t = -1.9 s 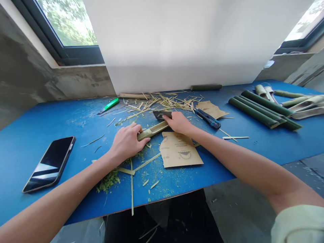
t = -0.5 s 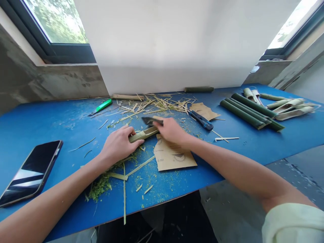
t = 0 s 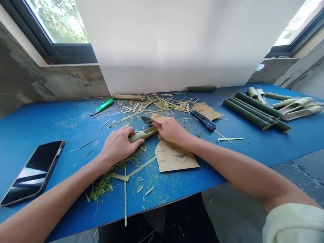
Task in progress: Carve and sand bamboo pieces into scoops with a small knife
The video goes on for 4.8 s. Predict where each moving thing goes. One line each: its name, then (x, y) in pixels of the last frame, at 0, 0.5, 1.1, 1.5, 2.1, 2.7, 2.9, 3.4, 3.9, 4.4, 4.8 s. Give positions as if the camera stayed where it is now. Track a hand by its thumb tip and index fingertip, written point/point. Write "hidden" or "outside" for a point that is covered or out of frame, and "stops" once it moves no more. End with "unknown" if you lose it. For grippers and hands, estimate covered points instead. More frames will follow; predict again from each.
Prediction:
folded piece of sandpaper: (151, 120) (147, 127) (162, 115) (159, 117) (151, 122) (153, 124) (154, 119) (159, 116) (150, 120) (145, 126) (148, 123)
right hand: (154, 124)/(153, 128) (146, 126)/(147, 132) (157, 122)/(157, 125) (155, 122)/(156, 125) (153, 123)/(153, 126) (153, 125)/(150, 128) (154, 124)/(154, 127) (158, 120)/(157, 123) (148, 128)/(146, 129) (147, 127)/(148, 128) (150, 125)/(152, 129)

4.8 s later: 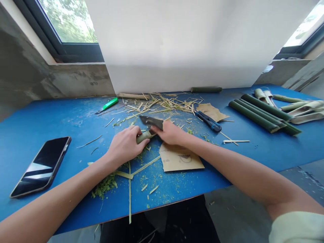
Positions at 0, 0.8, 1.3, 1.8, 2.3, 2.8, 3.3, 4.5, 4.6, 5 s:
folded piece of sandpaper: (152, 122) (163, 113) (156, 124) (156, 120) (159, 119) (154, 124) (163, 115) (156, 120) (163, 114) (159, 119)
right hand: (154, 124)/(156, 128) (160, 121)/(162, 125) (156, 126)/(155, 129) (156, 125)/(157, 128) (156, 126)/(156, 128) (155, 126)/(155, 128) (159, 122)/(160, 125) (155, 124)/(158, 128) stops

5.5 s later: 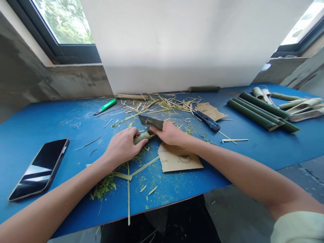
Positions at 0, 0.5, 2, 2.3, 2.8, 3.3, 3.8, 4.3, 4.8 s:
folded piece of sandpaper: (152, 122) (157, 118) (148, 129) (153, 126) (158, 117) (149, 130) (156, 116) (149, 122) (147, 125)
left hand: (145, 139)/(137, 139) (146, 139)/(137, 140) (145, 137)/(137, 139) (146, 135)/(138, 140) (144, 135)/(136, 139) (144, 135)/(136, 139) (146, 131)/(139, 134) stops
right hand: (152, 126)/(153, 128) (153, 124)/(153, 128) (151, 127)/(149, 129) (155, 126)/(153, 128) (155, 125)/(157, 128) (151, 127)/(148, 129) (151, 124)/(152, 128) (148, 127)/(144, 128) (148, 128)/(147, 132)

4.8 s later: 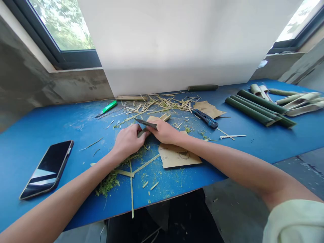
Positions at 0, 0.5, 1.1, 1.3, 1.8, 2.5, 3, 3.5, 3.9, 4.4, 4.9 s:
carved bamboo scoop: (145, 130) (145, 129) (146, 129) (146, 127) (146, 130) (147, 130) (145, 130) (150, 129) (150, 128) (153, 127) (146, 131)
folded piece of sandpaper: (147, 124) (152, 125) (150, 122) (150, 120) (149, 124) (151, 121) (149, 126) (159, 114) (159, 115) (165, 110) (151, 124)
right hand: (149, 126)/(148, 130) (149, 128)/(148, 129) (149, 127)/(145, 129) (150, 125)/(147, 127) (148, 126)/(145, 128) (148, 125)/(146, 126) (150, 124)/(150, 128) (156, 120)/(160, 125) (159, 118)/(162, 123) (160, 119)/(161, 123) (155, 122)/(155, 124)

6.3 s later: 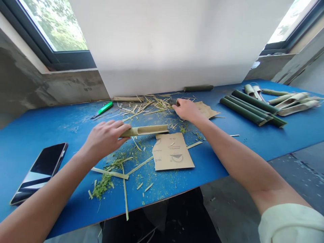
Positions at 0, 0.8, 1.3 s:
carved bamboo scoop: (142, 131) (98, 101) (102, 100)
folded piece of sandpaper: (177, 104) (171, 111) (172, 110)
left hand: (131, 136)/(130, 132) (87, 67)/(80, 54) (102, 81)/(97, 74)
right hand: (173, 105)/(174, 105) (168, 113)/(168, 109) (168, 114)/(167, 110)

